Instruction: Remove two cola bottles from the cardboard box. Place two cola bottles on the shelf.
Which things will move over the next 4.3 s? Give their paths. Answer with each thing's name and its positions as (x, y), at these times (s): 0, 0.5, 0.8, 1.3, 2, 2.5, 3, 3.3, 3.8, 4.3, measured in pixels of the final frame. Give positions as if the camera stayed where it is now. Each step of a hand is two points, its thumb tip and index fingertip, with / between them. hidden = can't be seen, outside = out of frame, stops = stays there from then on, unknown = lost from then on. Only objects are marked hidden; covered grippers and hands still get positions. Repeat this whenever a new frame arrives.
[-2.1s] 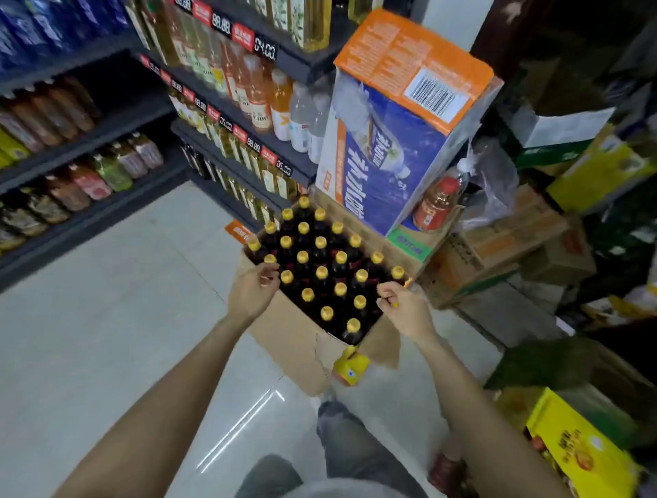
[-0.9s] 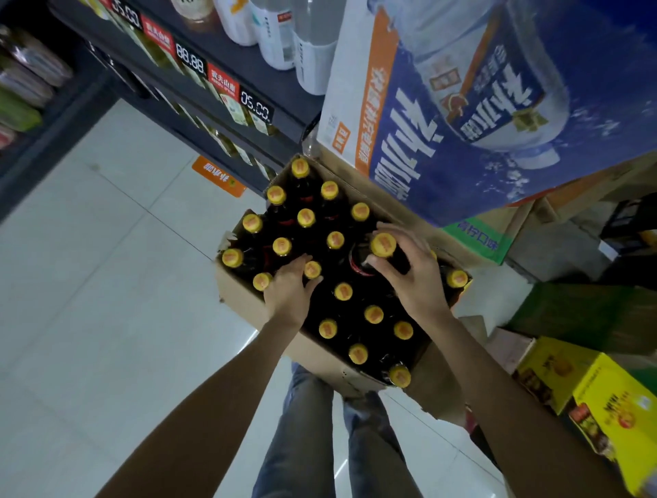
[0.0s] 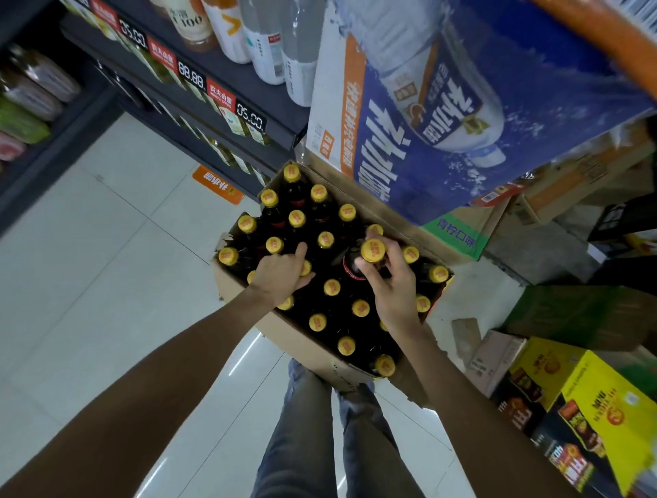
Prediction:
cola bottle with yellow cap: (305, 274) (289, 266) (219, 296) outside hidden hidden hidden hidden hidden hidden
cola bottle with yellow cap: (360, 261) (360, 257) (357, 295) outside outside hidden hidden hidden hidden hidden
left hand: (313, 268)/(298, 245) (297, 250)/(278, 248) (158, 238)/(166, 227) outside outside unknown
right hand: (360, 257)/(365, 235) (359, 249)/(363, 226) (354, 255)/(354, 220) outside outside unknown

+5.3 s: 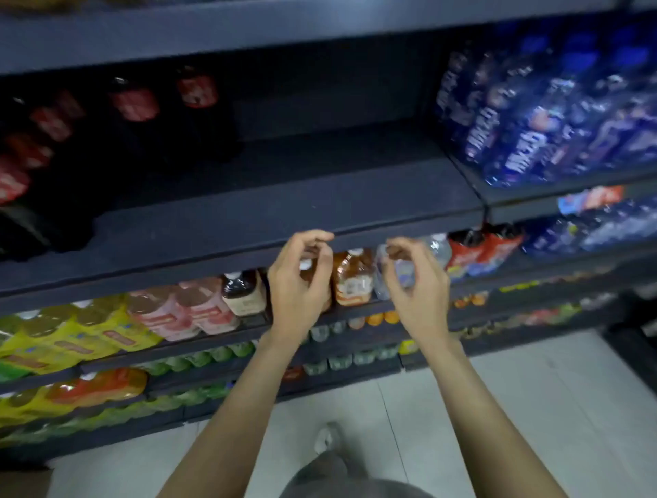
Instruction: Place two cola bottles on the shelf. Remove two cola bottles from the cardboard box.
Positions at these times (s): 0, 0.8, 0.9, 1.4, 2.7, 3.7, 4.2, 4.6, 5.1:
left hand: (323, 243)/(328, 235) outside outside outside outside outside unknown
right hand: (387, 256)/(389, 244) outside outside outside outside outside unknown

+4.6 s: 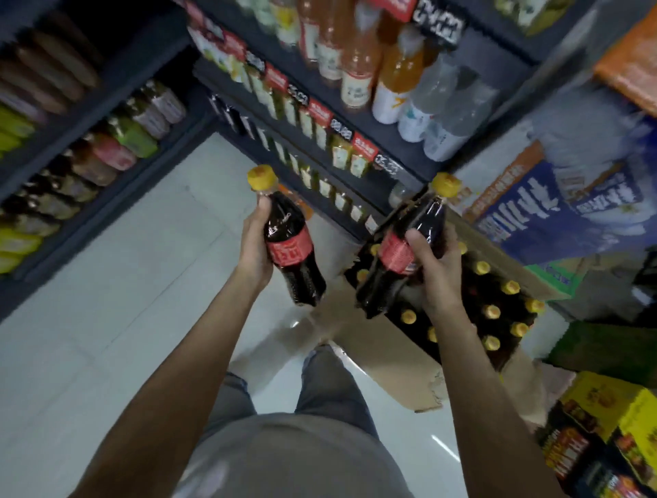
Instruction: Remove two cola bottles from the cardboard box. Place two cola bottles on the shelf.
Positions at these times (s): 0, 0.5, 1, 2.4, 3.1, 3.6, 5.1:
cola bottle with yellow cap: (291, 244) outside outside hidden hidden hidden hidden
cola bottle with yellow cap: (403, 249) outside outside hidden hidden hidden hidden
left hand: (281, 194)/(299, 206) outside outside unknown
right hand: (398, 232)/(416, 218) outside outside unknown

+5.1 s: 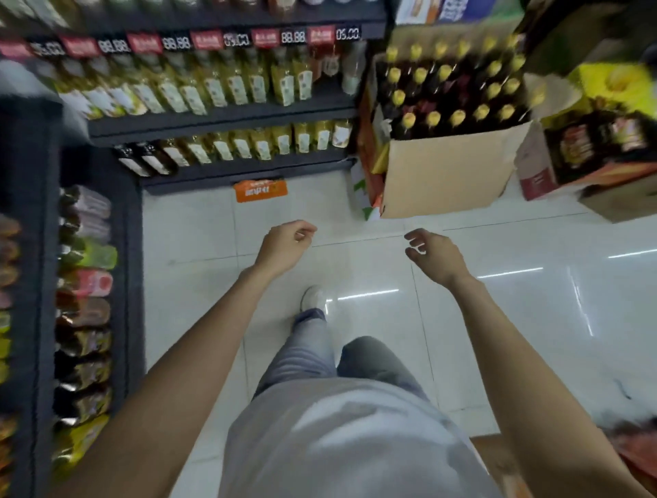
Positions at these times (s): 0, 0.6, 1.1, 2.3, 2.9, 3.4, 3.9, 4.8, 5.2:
cola bottle with yellow cap: (419, 84) (419, 84) (410, 97) (413, 162) outside outside hidden hidden hidden
cola bottle with yellow cap: (440, 83) (440, 83) (432, 96) (433, 94) outside outside hidden hidden hidden
left hand: (307, 235)/(315, 230) (429, 95)/(423, 87) (418, 106)/(398, 94) (428, 144)/(383, 162) outside outside unknown
right hand: (409, 248)/(407, 237) (468, 95)/(463, 84) (428, 110)/(433, 90) (431, 110)/(407, 87) outside outside unknown

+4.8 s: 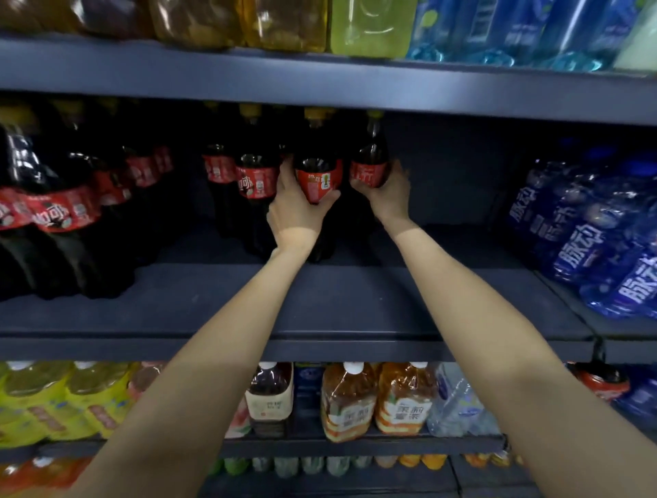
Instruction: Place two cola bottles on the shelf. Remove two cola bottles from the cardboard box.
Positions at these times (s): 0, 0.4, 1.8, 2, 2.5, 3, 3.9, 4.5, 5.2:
left hand: (340, 189)/(291, 157) (334, 211)/(292, 161) outside unknown

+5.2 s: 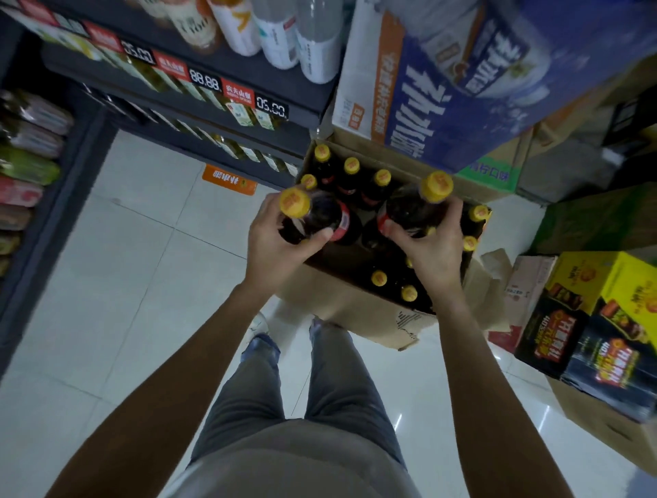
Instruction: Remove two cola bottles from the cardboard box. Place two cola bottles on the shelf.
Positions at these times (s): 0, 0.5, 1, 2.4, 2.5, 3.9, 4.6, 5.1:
cola bottle with yellow cap: (320, 216) (64, 338) outside hidden hidden hidden hidden hidden
cola bottle with yellow cap: (410, 211) (159, 277) outside hidden hidden hidden hidden hidden
left hand: (329, 230)/(307, 195) (8, 290)/(54, 277) outside unknown
right hand: (384, 222)/(428, 193) (165, 240)/(168, 204) outside unknown

